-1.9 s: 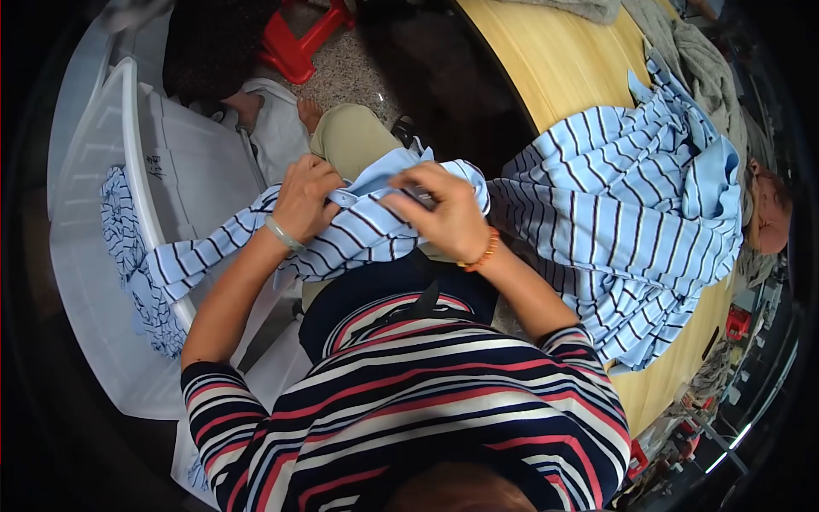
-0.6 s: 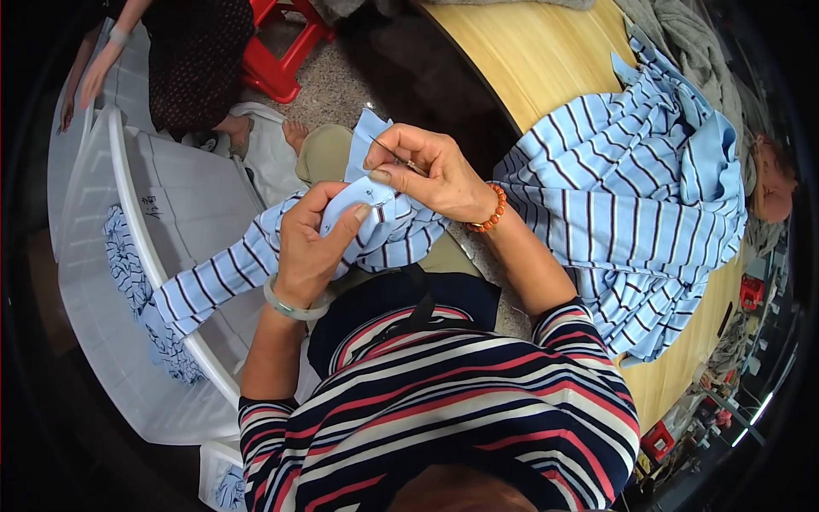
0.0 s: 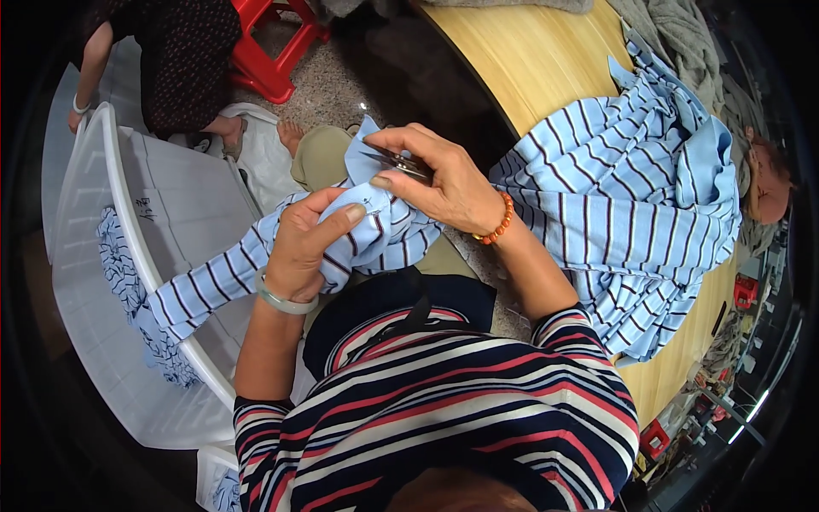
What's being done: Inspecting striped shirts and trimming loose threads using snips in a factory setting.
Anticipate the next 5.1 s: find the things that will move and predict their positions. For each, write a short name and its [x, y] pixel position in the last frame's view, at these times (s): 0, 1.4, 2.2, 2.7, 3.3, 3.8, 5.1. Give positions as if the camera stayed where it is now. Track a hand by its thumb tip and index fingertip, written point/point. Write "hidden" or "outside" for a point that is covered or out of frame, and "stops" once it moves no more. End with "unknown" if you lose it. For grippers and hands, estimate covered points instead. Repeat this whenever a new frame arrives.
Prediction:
black thread snips: [402, 163] [407, 188] [430, 171] [402, 202] [402, 199] [401, 203] [488, 217]
light blue striped shirt: [371, 230] [375, 230] [373, 228] [371, 234] [373, 231] [376, 233] [410, 226]
left hand: [358, 211]/[368, 195] [361, 205]/[376, 188] [351, 220]/[358, 201] [346, 211]/[357, 195] [352, 208]/[364, 196] [360, 211]/[374, 195] [391, 192]/[397, 175]
right hand: [390, 179]/[381, 148] [408, 203]/[396, 177] [407, 189]/[409, 182] [394, 218]/[379, 177] [400, 214]/[387, 179] [404, 216]/[390, 182] [471, 234]/[480, 225]

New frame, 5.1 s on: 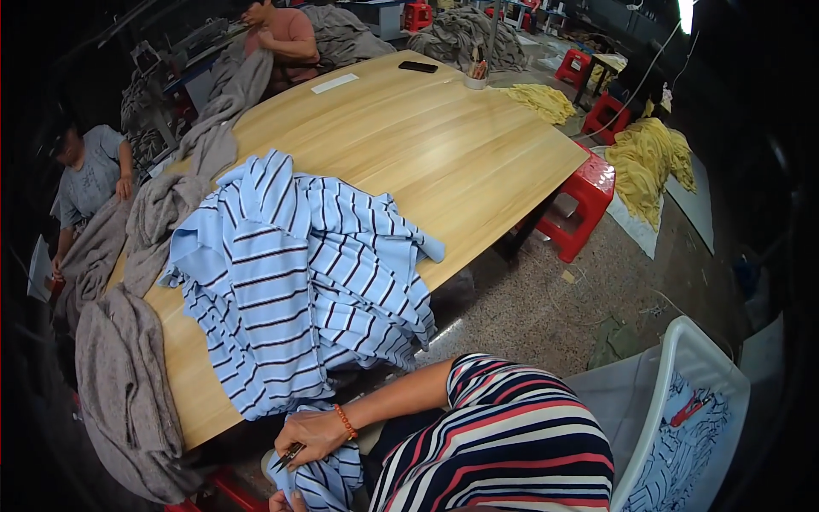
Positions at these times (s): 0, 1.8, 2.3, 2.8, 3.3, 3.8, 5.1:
black thread snips: [289, 456] [283, 496] [281, 486] [281, 475] [261, 466] [276, 490] hidden
left hand: [295, 494]/[287, 488] [291, 511]/[285, 501] [292, 509]/[286, 499] [293, 503]/[284, 495] [299, 501]/[290, 493] [289, 504]/[289, 499] outside
right hand: [298, 469]/[298, 457] [292, 494]/[272, 496] [288, 487]/[272, 490] [290, 489]/[285, 485] [269, 480]/[273, 478] [285, 488]/[263, 489] [323, 483]/[306, 479]

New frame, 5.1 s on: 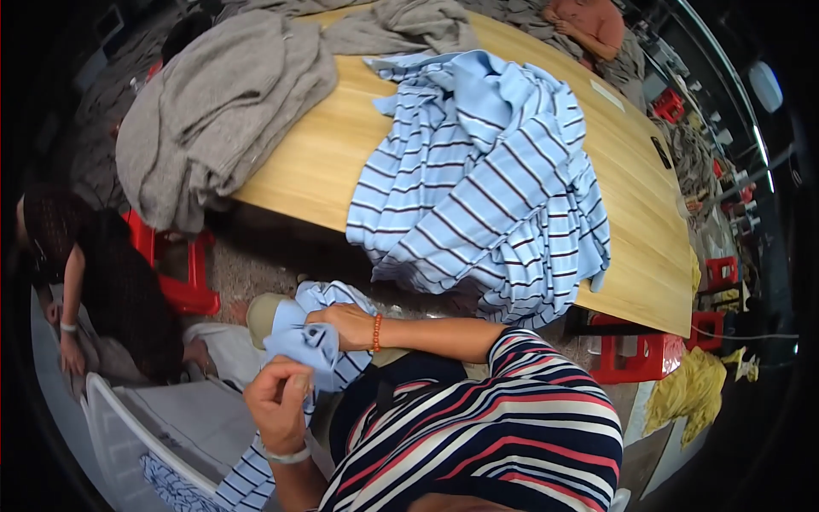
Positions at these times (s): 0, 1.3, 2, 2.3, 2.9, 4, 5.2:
black thread snips: hidden hidden hidden hidden [245, 430] [312, 226] hidden
light blue striped shirt: [314, 346] [434, 178] [485, 138] [438, 214] stops
light blue striped shirt: hidden hidden [245, 482] [226, 495] [254, 482] [243, 418] [285, 366]
left hand: [298, 374]/[301, 370] [186, 485]/[187, 486] [270, 475]/[259, 489] [200, 485]/[204, 494] [343, 409]/[325, 407] [254, 488]/[231, 481] [299, 398]/[304, 392]
right hand: [324, 346]/[310, 327] [468, 168]/[472, 144] [507, 80]/[507, 66] [397, 117]/[375, 107] [246, 437]/[262, 436] [320, 252]/[316, 253] [314, 297]/[311, 280]

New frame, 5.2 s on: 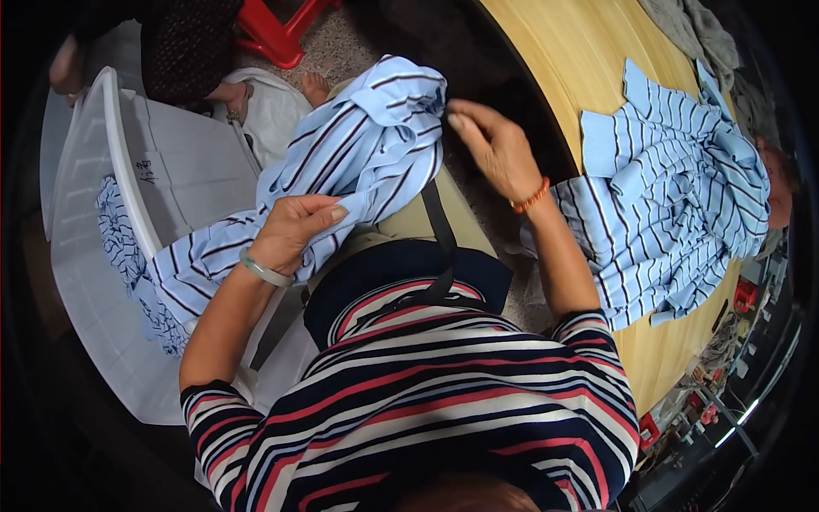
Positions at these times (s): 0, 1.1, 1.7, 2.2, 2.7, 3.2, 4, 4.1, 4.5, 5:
black thread snips: hidden [391, 210] [405, 205] [440, 175] [393, 207] [376, 209] [453, 186] [460, 179] [439, 167] [393, 197]
left hand: [340, 212]/[348, 208] [344, 215]/[359, 199] [349, 214]/[361, 199] [343, 219]/[349, 201] [337, 215]/[350, 204] [335, 215]/[349, 204] [324, 223]/[317, 207] [330, 225]/[326, 209] [336, 207]/[344, 196] [327, 204]/[342, 204]
right hand: [455, 127]/[459, 108] [394, 222]/[383, 194] [393, 217]/[387, 175] [410, 187]/[410, 181] [391, 223]/[377, 179] [388, 224]/[372, 189] [411, 195]/[415, 192] [419, 189]/[423, 186] [410, 181]/[415, 178] [392, 213]/[376, 168]

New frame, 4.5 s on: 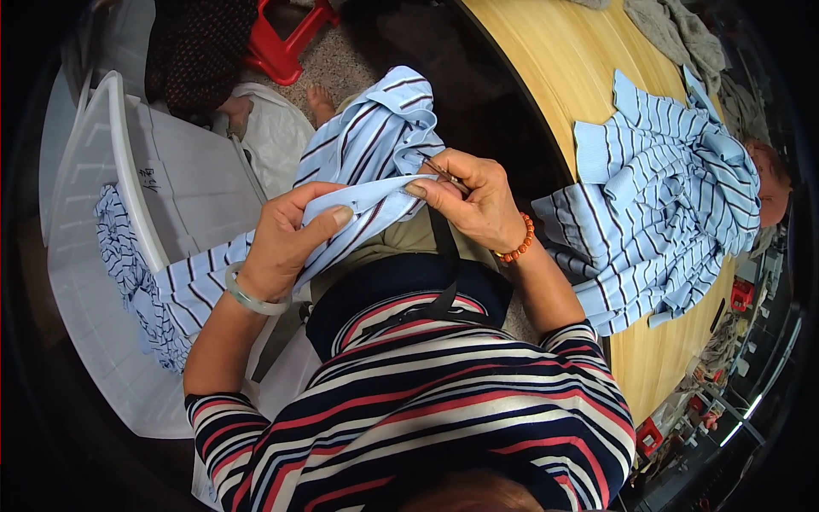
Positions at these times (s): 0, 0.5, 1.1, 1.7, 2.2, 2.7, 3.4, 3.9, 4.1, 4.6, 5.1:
black thread snips: [445, 177] [404, 204] [384, 208] [438, 191] [427, 163] [378, 206] [402, 206] [426, 168] [404, 192] [379, 208] [398, 197]
left hand: [348, 214]/[355, 205] [340, 211]/[354, 211] [346, 216]/[358, 217] [344, 229]/[340, 214] [342, 214]/[352, 205] [342, 217]/[353, 209] [352, 226]/[359, 216] [335, 217]/[348, 202] stops
right hand: [418, 191]/[422, 188] [402, 220]/[388, 177] [392, 221]/[377, 188] [412, 208]/[412, 200] [413, 186]/[410, 155] [388, 221]/[369, 185] [384, 221]/[378, 197] [401, 184]/[403, 170] [395, 212]/[387, 163] [385, 223]/[369, 191] [393, 217]/[378, 179]

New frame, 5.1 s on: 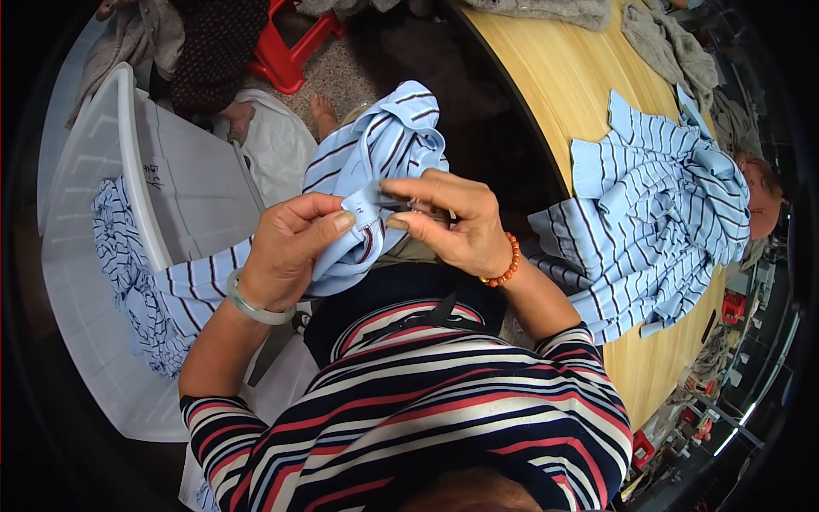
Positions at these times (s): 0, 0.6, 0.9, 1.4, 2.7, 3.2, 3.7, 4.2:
light blue striped shirt: [361, 182] [356, 205] [370, 183] [409, 182] [645, 181] stops
light blue striped shirt: hidden hidden hidden hidden [173, 278] [140, 281] [171, 306] [254, 260]
left hand: [344, 219]/[356, 211] [356, 274]/[358, 267] [331, 209]/[335, 198] [403, 232]/[405, 191] [185, 266]/[183, 268] [113, 264]/[125, 258] [376, 279]/[359, 280] [522, 329]/[492, 309]
right hand: [401, 224]/[389, 187] [403, 157]/[397, 133] [382, 231]/[376, 191] [530, 195]/[530, 161] [553, 76]/[544, 63] [510, 96]/[499, 84] [409, 115]/[390, 113] [367, 193]/[375, 199]

